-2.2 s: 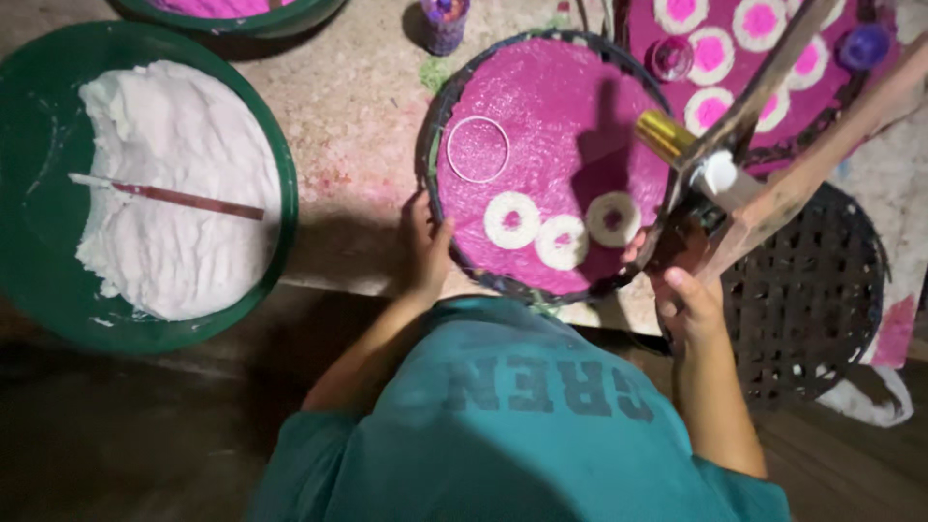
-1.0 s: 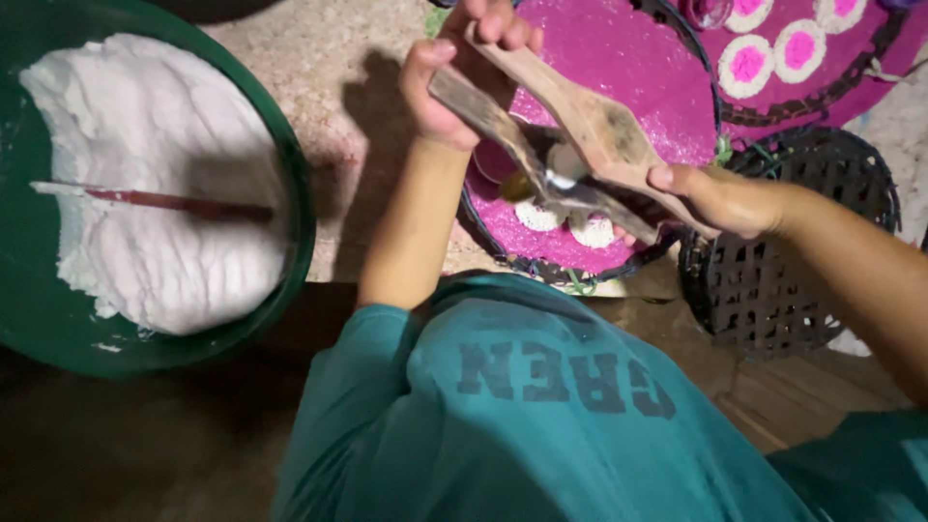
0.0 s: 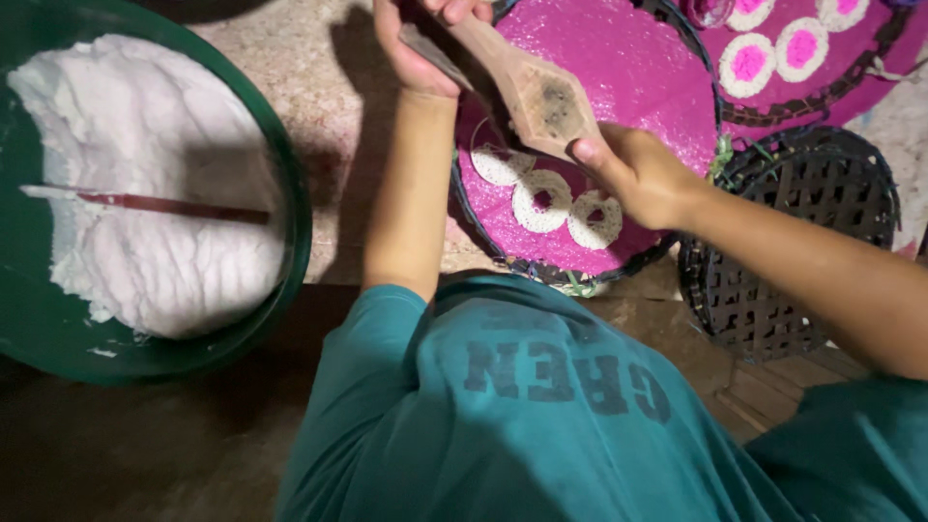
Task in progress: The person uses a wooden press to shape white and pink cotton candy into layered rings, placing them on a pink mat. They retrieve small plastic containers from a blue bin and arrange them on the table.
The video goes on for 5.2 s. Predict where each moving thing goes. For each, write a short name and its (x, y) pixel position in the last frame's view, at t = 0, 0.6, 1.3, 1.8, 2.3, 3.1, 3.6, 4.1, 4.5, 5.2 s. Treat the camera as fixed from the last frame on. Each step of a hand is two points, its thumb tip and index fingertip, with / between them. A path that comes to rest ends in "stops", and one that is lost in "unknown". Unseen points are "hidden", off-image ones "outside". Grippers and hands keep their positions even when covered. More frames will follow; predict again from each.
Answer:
wooden hand press with brass nozzle: (534, 101) (635, 124) (755, 157) (694, 139) (514, 68) (492, 57) (538, 72) (735, 96) (754, 149) (652, 249)
thin pale guide ring: (503, 149) (503, 149) (499, 129) (499, 84) (486, 110) (486, 110) (486, 110) (512, 103) (557, 68) outside
left hand: outside/(424, 4) (507, 85)/(526, 35) (494, 172)/(501, 68) (513, 80)/(509, 9) outside outside outside (527, 141)/(499, 48) (564, 113)/(563, 9) (663, 228)/(712, 187)
right hand: (581, 141)/(582, 157) (701, 164)/(665, 200) (807, 227)/(724, 221) (739, 208)/(650, 193) (566, 80)/(577, 137) (530, 73)/(558, 97) (589, 78)/(606, 121) (783, 149)/(707, 169) (782, 211)/(714, 206) (785, 247)/(734, 166)

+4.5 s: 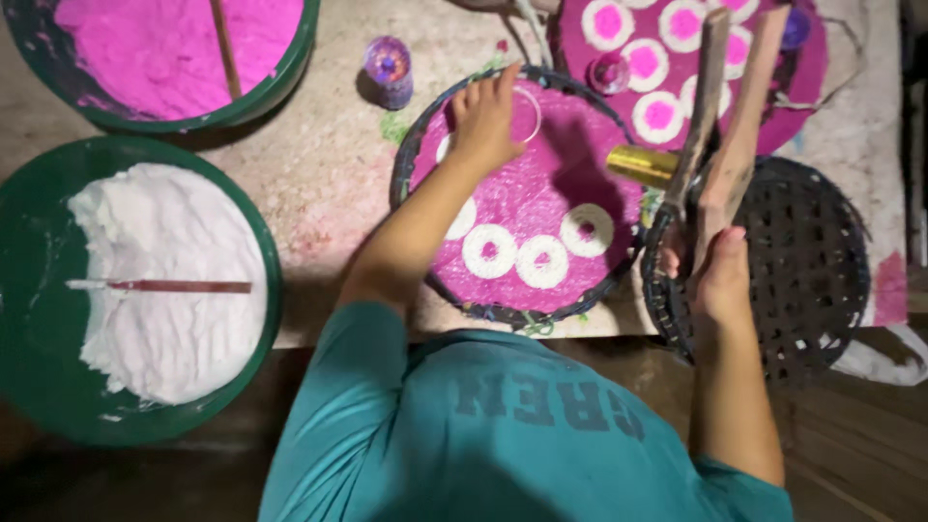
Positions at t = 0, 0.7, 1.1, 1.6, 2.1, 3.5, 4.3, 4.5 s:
wooden hand press with brass nozzle: (708, 177) (562, 298) (286, 317) (62, 236) (114, 222) (53, 184) (104, 169) (108, 188)
thin pale guide ring: (512, 116) outside stops
reddish-brown flat spatula: (165, 286) (165, 286) (165, 286) (163, 144) (152, 154) (109, 177) (140, 126) (144, 126)
left hand: (532, 152)/(518, 60) (580, 274)/(624, 233) (389, 340)/(391, 304) (131, 229)/(104, 220) (165, 210)/(145, 205) (77, 161)/(20, 161) (121, 182)/(32, 140) (126, 187)/(74, 162)
right hand: (739, 237)/(680, 233) (661, 298)/(625, 219) (440, 158)/(414, 144) (231, 146)/(215, 120) (195, 145)/(189, 138) (171, 168)/(94, 161) (152, 123)/(147, 115) (144, 169)/(121, 152)

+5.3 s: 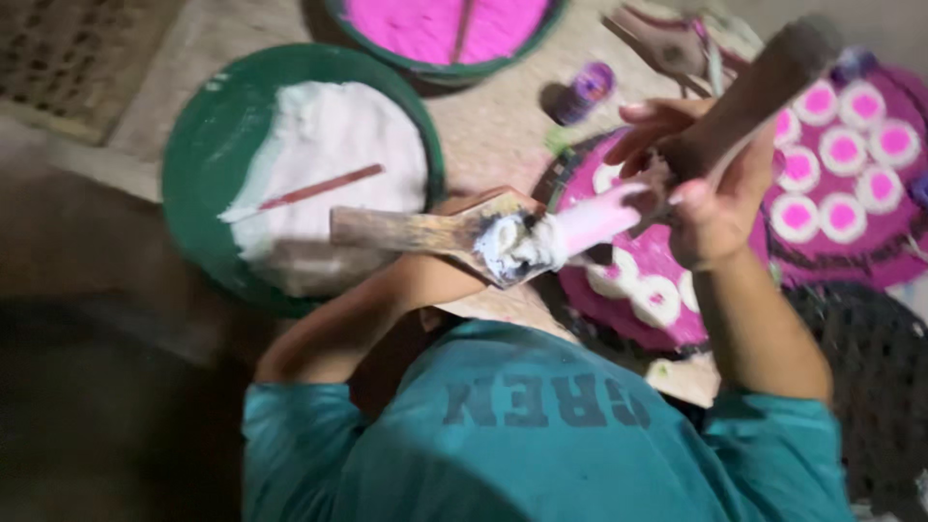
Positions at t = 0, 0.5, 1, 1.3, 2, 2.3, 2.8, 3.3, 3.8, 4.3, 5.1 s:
wooden hand press with brass nozzle: (558, 232) (620, 311) (733, 373) (747, 348) (811, 243) (866, 310) (679, 282) (681, 256) (673, 249) (651, 234) (705, 235)
round woven tray with pink mat: (652, 246) (652, 246) (614, 257) (635, 244) (706, 238) (804, 261) stops
thin pale guide ring: (644, 144) (644, 144) (644, 144) (644, 144) (644, 144) (663, 232) (668, 260) (668, 260) (668, 260) (668, 260) (628, 259)
left hand: (540, 264)/(549, 221) (606, 351)/(627, 314) (539, 164)/(530, 147) (502, 176)/(511, 171) (531, 272)/(523, 220) (586, 271)/(621, 208) (656, 183)/(697, 168) (612, 148)/(639, 153) (601, 149)/(625, 159) unknown
right hand: (676, 197)/(659, 118) (655, 341)/(709, 280) (656, 395)/(675, 375) (669, 361)/(697, 349) (744, 258)/(804, 243) (761, 325)/(814, 306) (739, 347)/(671, 331) (735, 290)/(690, 333) (714, 286)/(701, 323) (693, 276)/(672, 298) (732, 287)/(700, 298)

